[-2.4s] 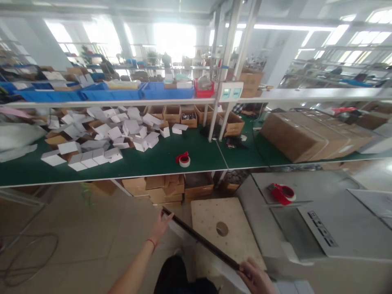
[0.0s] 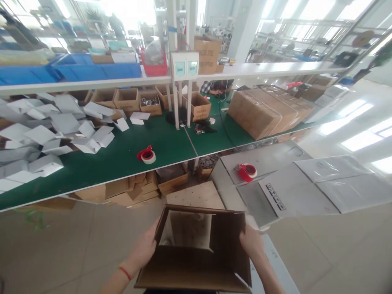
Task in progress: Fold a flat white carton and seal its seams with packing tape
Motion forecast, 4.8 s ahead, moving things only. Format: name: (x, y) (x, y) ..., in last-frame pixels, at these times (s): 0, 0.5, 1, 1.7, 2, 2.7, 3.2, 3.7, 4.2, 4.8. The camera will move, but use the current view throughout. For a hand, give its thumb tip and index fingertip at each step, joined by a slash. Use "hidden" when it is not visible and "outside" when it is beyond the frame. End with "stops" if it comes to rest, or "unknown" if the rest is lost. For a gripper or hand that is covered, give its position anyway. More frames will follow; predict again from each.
white cardboard carton: (199, 247) (195, 235) (194, 237) (195, 232) (193, 233) (192, 233) (197, 235) (201, 232) (199, 229) (198, 229)
left hand: (153, 240)/(161, 218) (177, 228)/(177, 209) (172, 237)/(178, 222) (168, 232)/(164, 225) (168, 233)/(165, 223) (167, 215)/(166, 208) (169, 213)/(169, 207) (173, 210)/(173, 203) stops
right hand: (242, 228)/(240, 229) (213, 223)/(216, 224) (211, 289)/(204, 263) (207, 232)/(203, 222) (198, 205)/(198, 204) (202, 230)/(211, 222) (224, 231)/(232, 238) (228, 231)/(241, 235) unknown

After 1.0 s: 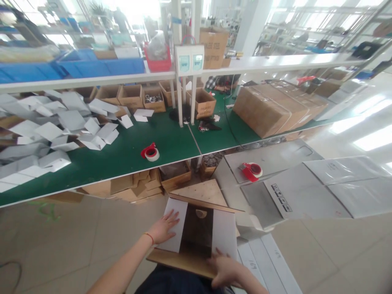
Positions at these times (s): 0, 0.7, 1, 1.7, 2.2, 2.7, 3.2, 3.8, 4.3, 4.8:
white cardboard carton: (197, 235) (199, 232) (200, 235) (202, 236) (207, 242) (209, 242) (202, 238) (200, 240) (201, 241) (202, 233)
large red tape dispenser: (251, 171) (251, 171) (251, 171) (251, 171) (251, 171) (251, 171) (251, 171) (251, 172) (211, 211) (189, 225)
left hand: (174, 235)/(181, 220) (171, 230)/(167, 223) (171, 230)/(168, 221) (170, 213)/(169, 206) (171, 211)/(171, 205) (176, 208)/(176, 201) (175, 207)/(175, 205) (175, 206)/(175, 204) (176, 207)/(177, 203) (171, 208)/(176, 205)
right hand: (214, 288)/(206, 262) (209, 231)/(205, 221) (200, 204)/(200, 202) (204, 229)/(214, 221) (227, 231)/(235, 237) (231, 230)/(244, 235) unknown

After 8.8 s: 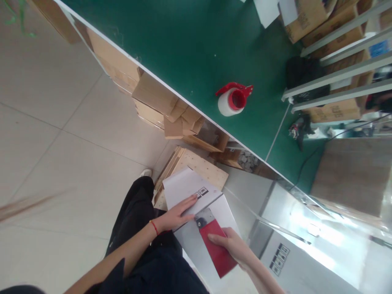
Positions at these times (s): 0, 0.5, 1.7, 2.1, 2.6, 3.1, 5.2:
white cardboard carton: (196, 214) (197, 225) hidden (219, 241) (211, 231) (221, 242) hidden
large red tape dispenser: (216, 242) (213, 242) outside (243, 289) (241, 286) (238, 288) hidden
left hand: (192, 213)/(197, 198) (198, 228)/(199, 199) unknown
right hand: (207, 236)/(205, 241) (208, 239)/(208, 241) outside (240, 285)/(242, 288) (238, 282)/(239, 286) (238, 288)/(236, 289) unknown

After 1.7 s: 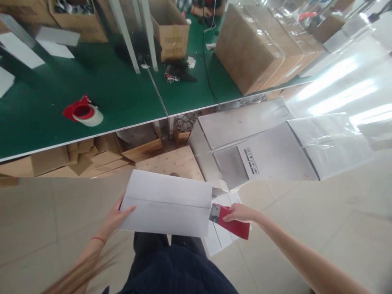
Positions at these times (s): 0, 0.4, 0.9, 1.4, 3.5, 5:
white cardboard carton: hidden (168, 204) (163, 203) (164, 204) hidden (154, 206)
large red tape dispenser: (230, 220) (225, 216) (225, 215) (225, 219) hidden (155, 190)
right hand: (226, 220)/(230, 222) (220, 216)/(224, 217) (219, 216)/(224, 217) (222, 220)/(227, 221) unknown

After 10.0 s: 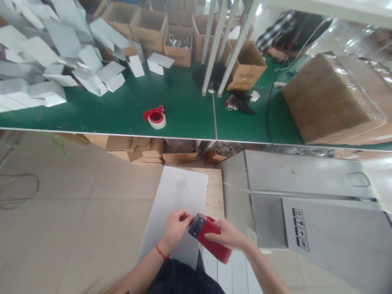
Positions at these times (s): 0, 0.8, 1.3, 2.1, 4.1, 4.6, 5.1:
white cardboard carton: (176, 212) (176, 212) (176, 212) (179, 220) hidden (176, 221) (176, 221)
large red tape dispenser: (211, 237) (221, 232) (218, 234) (220, 234) (217, 220) (235, 256) (205, 274)
right hand: (207, 237)/(215, 240) (213, 229)/(219, 234) (207, 228)/(219, 234) (208, 229)/(220, 237) (213, 215)/(216, 217) (232, 254)/(236, 259) (200, 275)/(212, 276)

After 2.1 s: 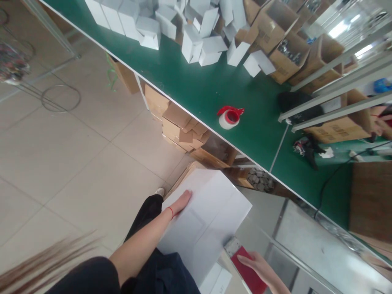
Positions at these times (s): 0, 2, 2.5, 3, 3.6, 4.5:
large red tape dispenser: (246, 267) (230, 241) outside outside outside hidden
right hand: (237, 254)/(240, 266) (228, 234)/(228, 237) (251, 293)/outside outside outside unknown

